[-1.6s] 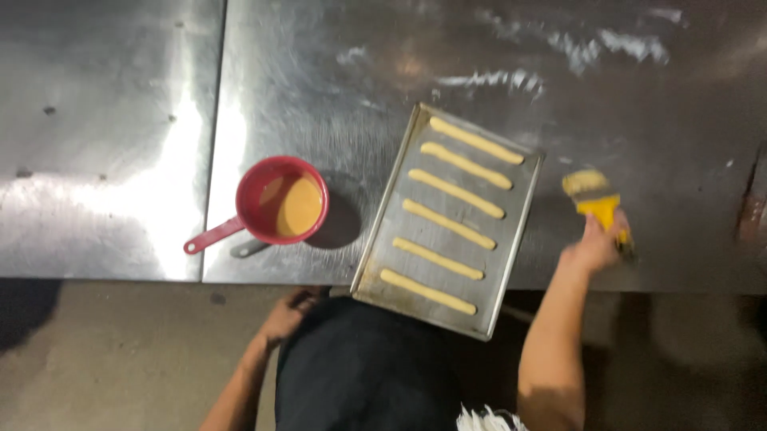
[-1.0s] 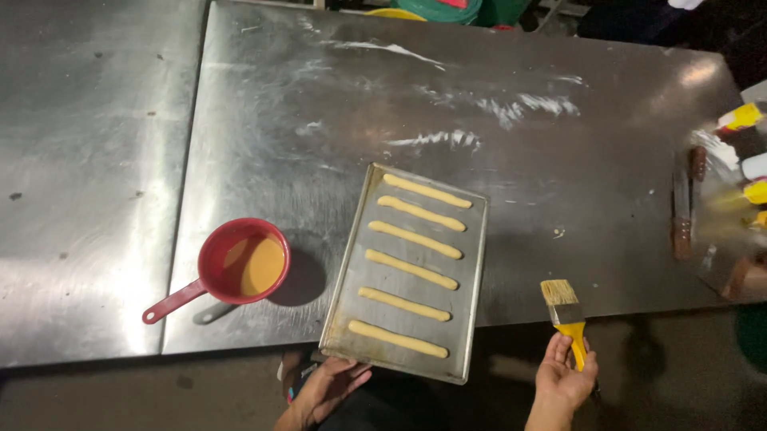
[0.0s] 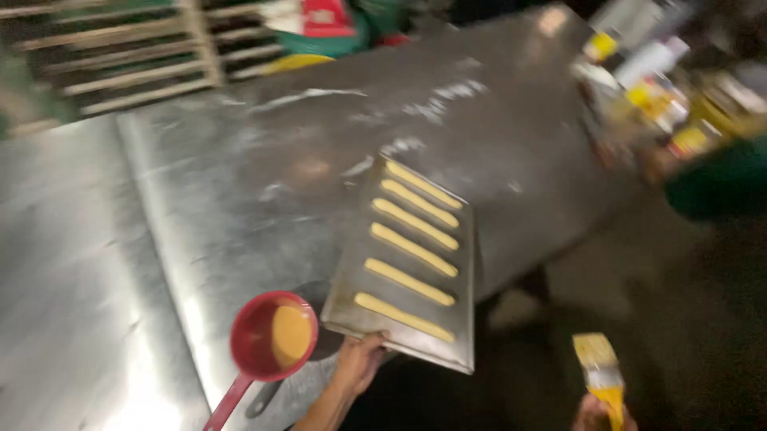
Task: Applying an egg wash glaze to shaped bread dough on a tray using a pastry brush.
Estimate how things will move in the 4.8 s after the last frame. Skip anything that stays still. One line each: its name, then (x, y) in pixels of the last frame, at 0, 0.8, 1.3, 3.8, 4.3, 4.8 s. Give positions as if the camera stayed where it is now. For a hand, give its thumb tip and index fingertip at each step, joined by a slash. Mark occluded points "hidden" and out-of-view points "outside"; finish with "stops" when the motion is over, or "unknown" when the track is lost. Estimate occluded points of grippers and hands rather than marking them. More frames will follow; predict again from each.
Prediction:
metal baking tray with six dough strips: (405, 261) (574, 411) outside hidden hidden hidden
metal baking tray with six dough strips: hidden outside hidden outside (535, 367) (401, 298)
yellow-handled pastry brush: (575, 420) outside hidden hidden hidden hidden
left hand: (383, 335)/(383, 319) (477, 399)/(484, 407) outside outside (465, 406)/(469, 382) (437, 368)/(435, 349)

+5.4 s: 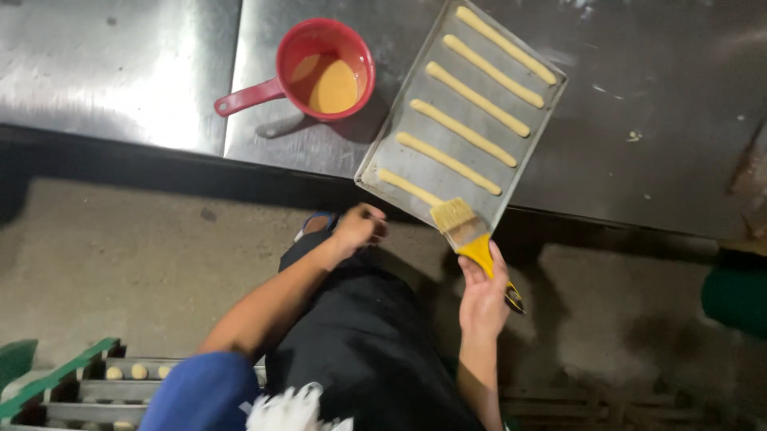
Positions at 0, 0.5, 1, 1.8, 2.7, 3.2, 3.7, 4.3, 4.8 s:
yellow-handled pastry brush: (471, 243) (431, 194) (445, 206) (499, 229) (442, 147) (459, 161) (489, 186) (518, 207) (495, 138)
left hand: (378, 220)/(383, 215) (372, 185)/(365, 166) (362, 192)/(365, 157) (363, 191)/(371, 158) (363, 187)/(364, 173) (363, 182)/(364, 173) (364, 180)/(364, 174) (361, 179)/(363, 174) (357, 180)/(359, 174)
right hand: (503, 260)/(488, 242) (451, 204)/(449, 190) (461, 214)/(463, 201) (511, 241)/(515, 227) (465, 157)/(464, 145) (478, 168)/(477, 158) (508, 195)/(507, 186) (537, 217)/(537, 209) (520, 153)/(520, 142)

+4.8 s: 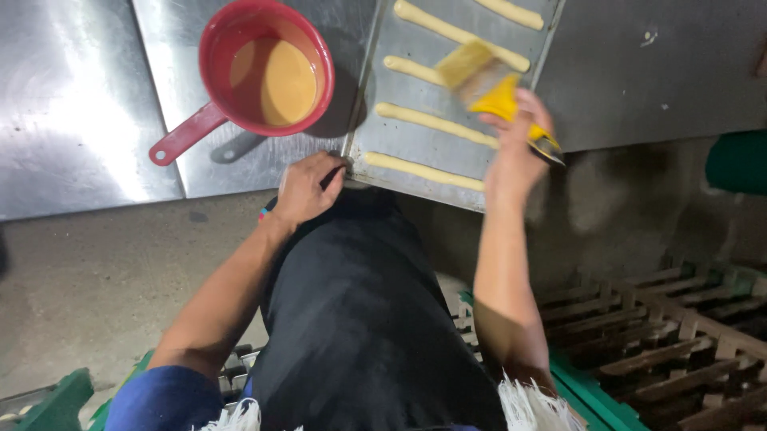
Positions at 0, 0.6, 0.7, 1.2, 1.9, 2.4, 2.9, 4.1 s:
metal baking tray with six dough strips: (453, 69) (449, 71) (450, 74) (453, 72) (453, 76) (452, 81) (451, 85) (441, 85)
yellow-handled pastry brush: (494, 93) (458, 88) (466, 91) (513, 110) (554, 119) (475, 56) (479, 56) outside
right hand: (527, 108)/(524, 93) (485, 91)/(481, 82) (494, 94)/(489, 86) (538, 116)/(535, 109) (582, 131)/(579, 122) (506, 66)/(500, 59) (504, 63)/(501, 53) outside

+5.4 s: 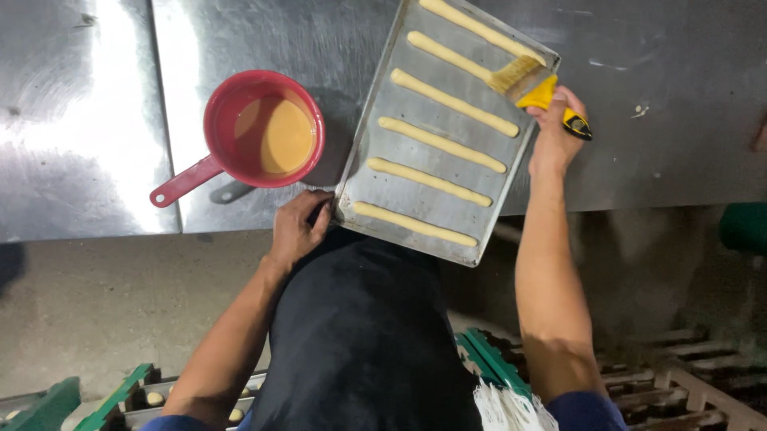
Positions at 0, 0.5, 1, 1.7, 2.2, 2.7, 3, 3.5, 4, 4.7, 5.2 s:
metal baking tray with six dough strips: (446, 129) (444, 129) (451, 134) (451, 143) (430, 171) (424, 179) (430, 201) (449, 233) (511, 294) outside outside
yellow-handled pastry brush: (536, 91) (602, 25) (479, 14) (526, 57) (572, 167) (488, 241) (501, 269) (511, 315) (509, 430) outside outside
left hand: (327, 207)/(329, 196) (327, 208)/(329, 197) (326, 208)/(328, 197) (324, 212)/(326, 201) (319, 236)/(316, 216) (340, 257)/(334, 236) (349, 296)/(345, 284) (395, 311)/(399, 291) (429, 340)/(442, 307) outside outside
right hand: (560, 94)/(559, 88) (613, 48)/(625, 29) (507, 13)/(504, 6) (549, 59)/(550, 51) (596, 190)/(586, 181) (519, 255)/(506, 246) (527, 289)/(514, 279) (529, 341)/(521, 333) outside outside outside

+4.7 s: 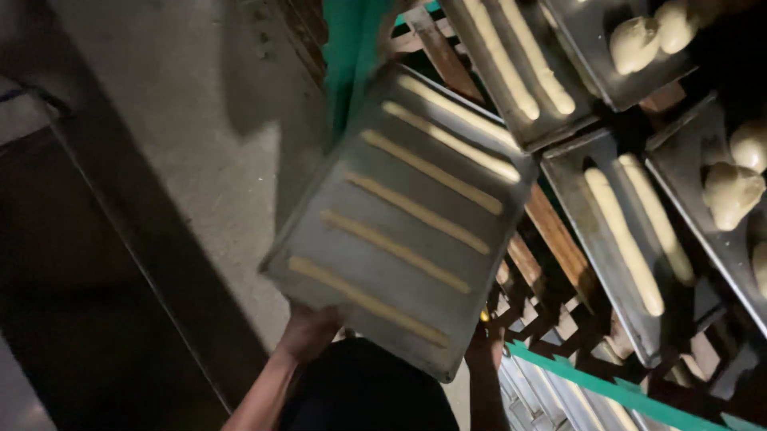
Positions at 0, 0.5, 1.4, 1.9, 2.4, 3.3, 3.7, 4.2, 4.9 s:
metal baking tray with six dough strips: (401, 215) (470, 124) (482, 101) hidden hidden hidden hidden hidden outside
yellow-handled pastry brush: (485, 316) (480, 293) (476, 279) (386, 258) outside outside outside outside outside
left hand: (339, 298)/(334, 285) (429, 130)/(433, 131) (448, 90)/(442, 89) (239, 366)/(234, 359) outside outside outside outside outside
right hand: (488, 316)/(486, 304) (501, 295)/(488, 287) (483, 273)/(471, 271) (413, 245)/(400, 250) outside outside outside outside outside

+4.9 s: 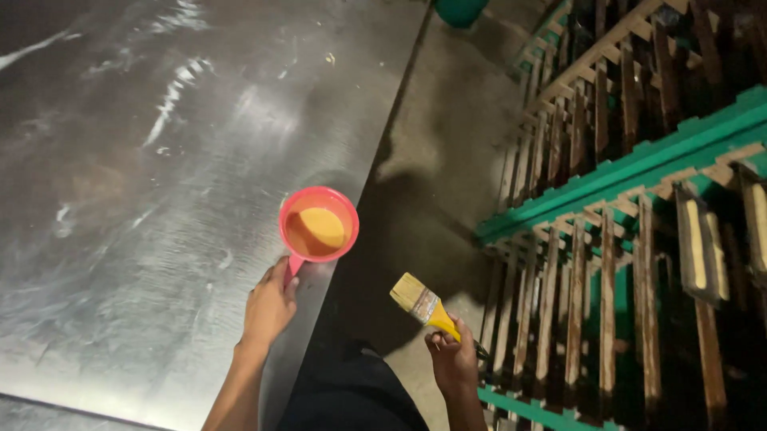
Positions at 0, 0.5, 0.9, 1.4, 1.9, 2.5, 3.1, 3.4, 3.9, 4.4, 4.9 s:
yellow-handled pastry brush: (433, 311) (472, 320) (523, 296) (562, 255) (546, 269) (559, 211) (511, 44) (440, 7) (420, 2) outside hidden
red plastic scoop of egg wash: (319, 224) (372, 181) (420, 155) (448, 135) (496, 75) (454, 39) (455, 15) (455, 15) (455, 15) (455, 15) hidden
left hand: (292, 281)/(284, 257) (349, 226)/(341, 207) (397, 201)/(389, 193) (423, 182)/(414, 189) (449, 129)/(437, 134) (421, 83)/(405, 82) (376, 189)/(361, 183) (410, 309)/(406, 313) (432, 313)/(425, 316) (407, 281)/(404, 278) (430, 333)/(406, 302)
right hand: (462, 322)/(447, 315) (490, 338)/(478, 328) (538, 315)/(527, 307) (574, 274)/(562, 267) (561, 285)/(550, 280) (576, 224)/(563, 218) (541, 54)/(525, 48) outside outside (453, 63)/(442, 71) (493, 321)/(487, 347)

